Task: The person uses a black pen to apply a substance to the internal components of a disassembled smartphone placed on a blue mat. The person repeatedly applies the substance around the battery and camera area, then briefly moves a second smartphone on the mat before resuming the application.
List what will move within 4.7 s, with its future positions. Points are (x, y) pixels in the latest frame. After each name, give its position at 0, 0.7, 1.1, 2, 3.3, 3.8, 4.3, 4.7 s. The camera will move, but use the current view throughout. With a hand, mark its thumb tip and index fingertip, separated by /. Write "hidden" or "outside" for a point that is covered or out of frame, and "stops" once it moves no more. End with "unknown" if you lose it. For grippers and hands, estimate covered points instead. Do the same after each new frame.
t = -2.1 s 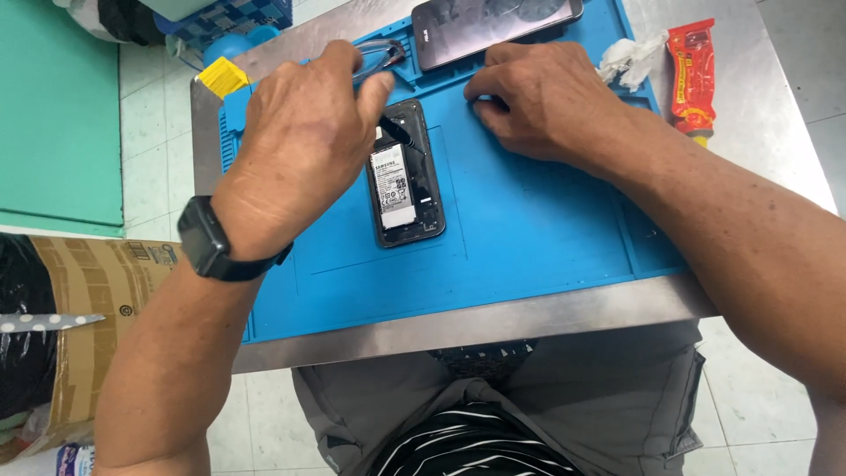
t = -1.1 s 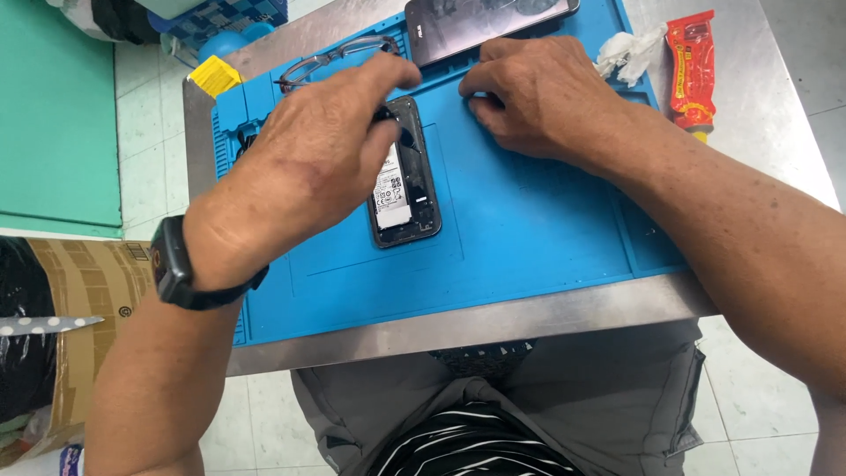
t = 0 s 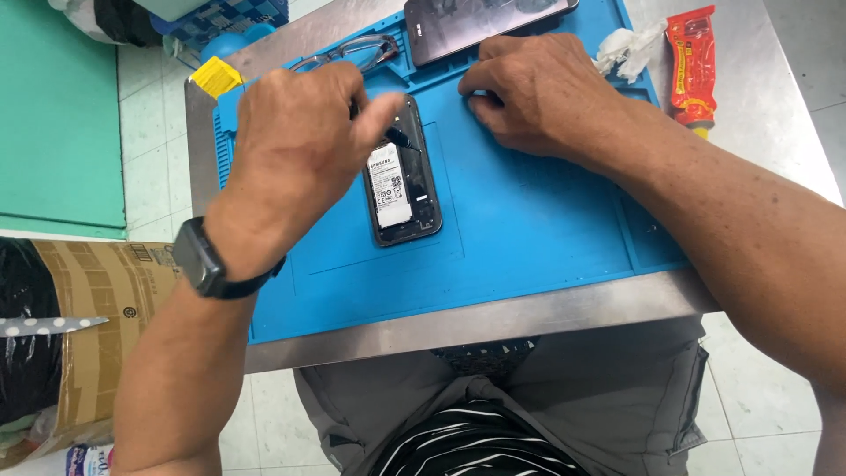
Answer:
black pen-like precision screwdriver: (389, 131) (371, 117) (386, 128) (371, 108) (371, 114) (376, 106) (369, 108) (368, 110)
left hand: (396, 101)/(348, 122) (399, 117)/(383, 98) (386, 93)/(370, 92) (406, 114)/(394, 63) (393, 104)/(388, 67) (405, 115)/(402, 62) (404, 87)/(390, 84) (396, 104)/(385, 75)

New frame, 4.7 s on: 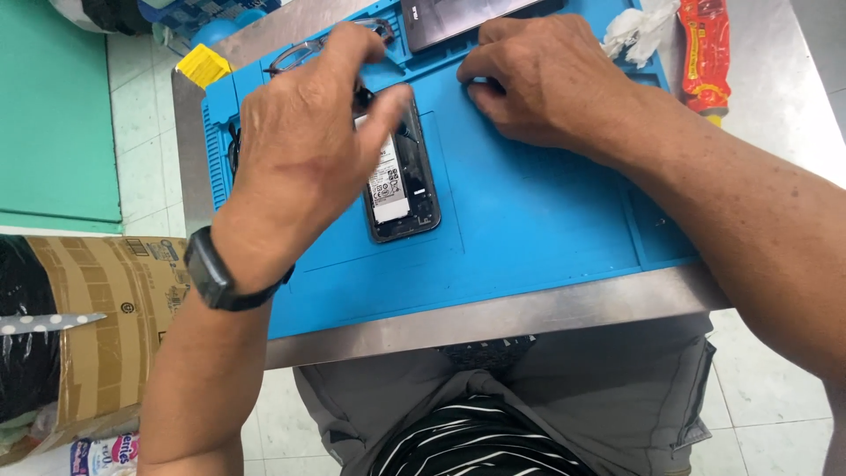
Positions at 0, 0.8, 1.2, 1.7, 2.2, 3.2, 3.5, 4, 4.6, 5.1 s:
left hand: (392, 92)/(380, 61) (385, 95)/(386, 45) (392, 101)/(394, 66) (396, 105)/(392, 62) (380, 103)/(391, 62) (373, 101)/(375, 70) (373, 100)/(376, 69) (372, 92)/(384, 70) (392, 81)/(372, 69) (390, 111)/(388, 75)

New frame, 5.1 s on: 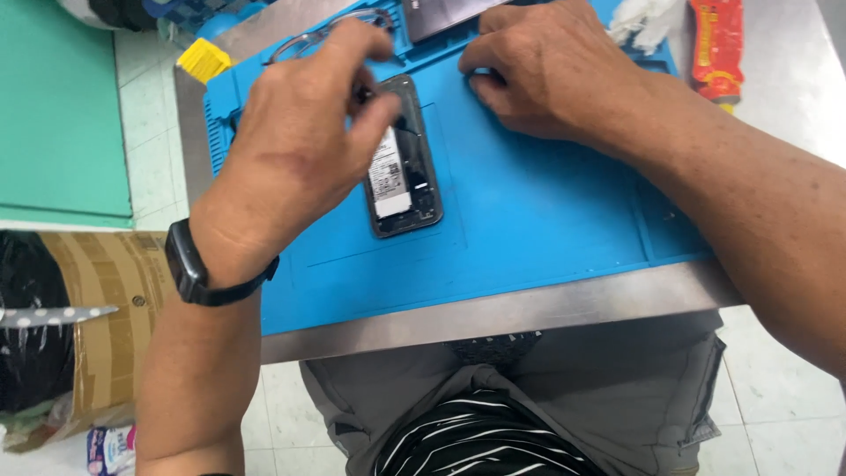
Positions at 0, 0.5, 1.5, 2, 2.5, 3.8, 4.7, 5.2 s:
black pen-like precision screwdriver: (364, 98) (329, 146) (341, 139) (341, 131) (363, 139) (350, 130) (363, 145) (366, 141)
left hand: (391, 101)/(387, 63) (352, 142)/(349, 111) (350, 145)/(364, 106) (370, 125)/(360, 117) (374, 91)/(330, 126) (378, 132)/(380, 98) (379, 108)/(355, 125) (359, 122)/(363, 94)

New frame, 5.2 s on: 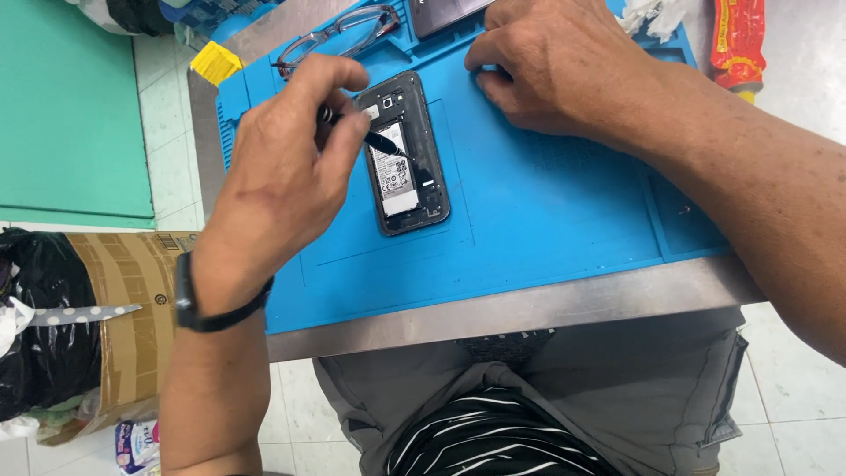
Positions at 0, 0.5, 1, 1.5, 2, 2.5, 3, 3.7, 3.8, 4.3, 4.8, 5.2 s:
black pen-like precision screwdriver: (368, 136) (362, 140) (360, 132) (350, 132) (358, 130) (362, 130) (364, 140) (379, 139) (382, 144) (355, 141) (362, 141) (359, 126)
left hand: (360, 117)/(363, 89) (365, 149)/(397, 121) (373, 135)/(382, 87) (381, 125)/(364, 86) (381, 134)/(376, 82) (387, 138)/(379, 92) (371, 115)/(336, 123) (380, 122)/(375, 94) (383, 130)/(397, 100) (380, 144)/(377, 100) (370, 145)/(389, 102) (368, 130)/(371, 81)

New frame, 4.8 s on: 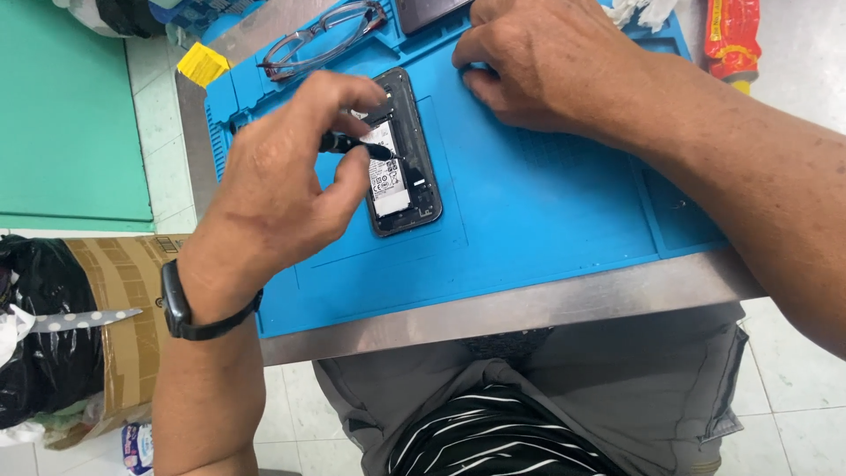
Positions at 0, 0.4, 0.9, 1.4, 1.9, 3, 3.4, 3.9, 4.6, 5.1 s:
black pen-like precision screwdriver: (346, 144) (343, 129) (332, 140) (318, 130) hidden hidden hidden (358, 155) (360, 147) (353, 146)
left hand: (355, 147)/(372, 104) (352, 132)/(352, 83) (355, 129)/(322, 75) (331, 123)/(320, 85) (340, 103)/(348, 73) (340, 126)/(342, 92) (327, 89)/(337, 72) (380, 150)/(375, 89) (378, 148)/(382, 89) (369, 146)/(377, 92)
right hand: (477, 71)/(486, 70) (476, 70)/(487, 69) (481, 71)/(472, 64) (486, 65)/(469, 55) (484, 67)/(467, 55) (499, 49)/(474, 42) (496, 52)/(472, 46) (493, 57)/(474, 55) stops

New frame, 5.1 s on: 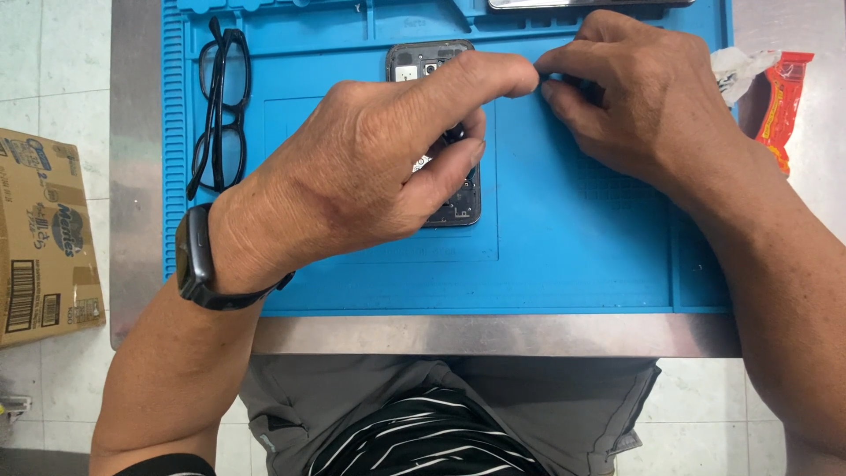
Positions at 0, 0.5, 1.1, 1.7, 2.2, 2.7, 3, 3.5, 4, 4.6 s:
black pen-like precision screwdriver: (451, 136) (455, 139) (459, 136) (452, 133) (444, 134) (458, 120) (461, 128) (490, 170) (477, 161) (477, 150)
left hand: (460, 140)/(523, 89) (480, 153)/(505, 94) (512, 136)/(513, 81) (498, 133)/(515, 74) (509, 125)/(483, 100) (498, 123)/(495, 106) (498, 124)/(474, 104) (494, 124)/(511, 107) (485, 176)/(530, 125) (482, 179)/(538, 108)
right hand: (558, 85)/(540, 70) (557, 85)/(538, 63) (556, 85)/(539, 66) (555, 85)/(537, 67) (552, 86)/(535, 68) (550, 78)/(534, 61) (546, 79)/(535, 64) (547, 77)/(533, 69) (541, 76)/(534, 67) (539, 79)/(534, 67)

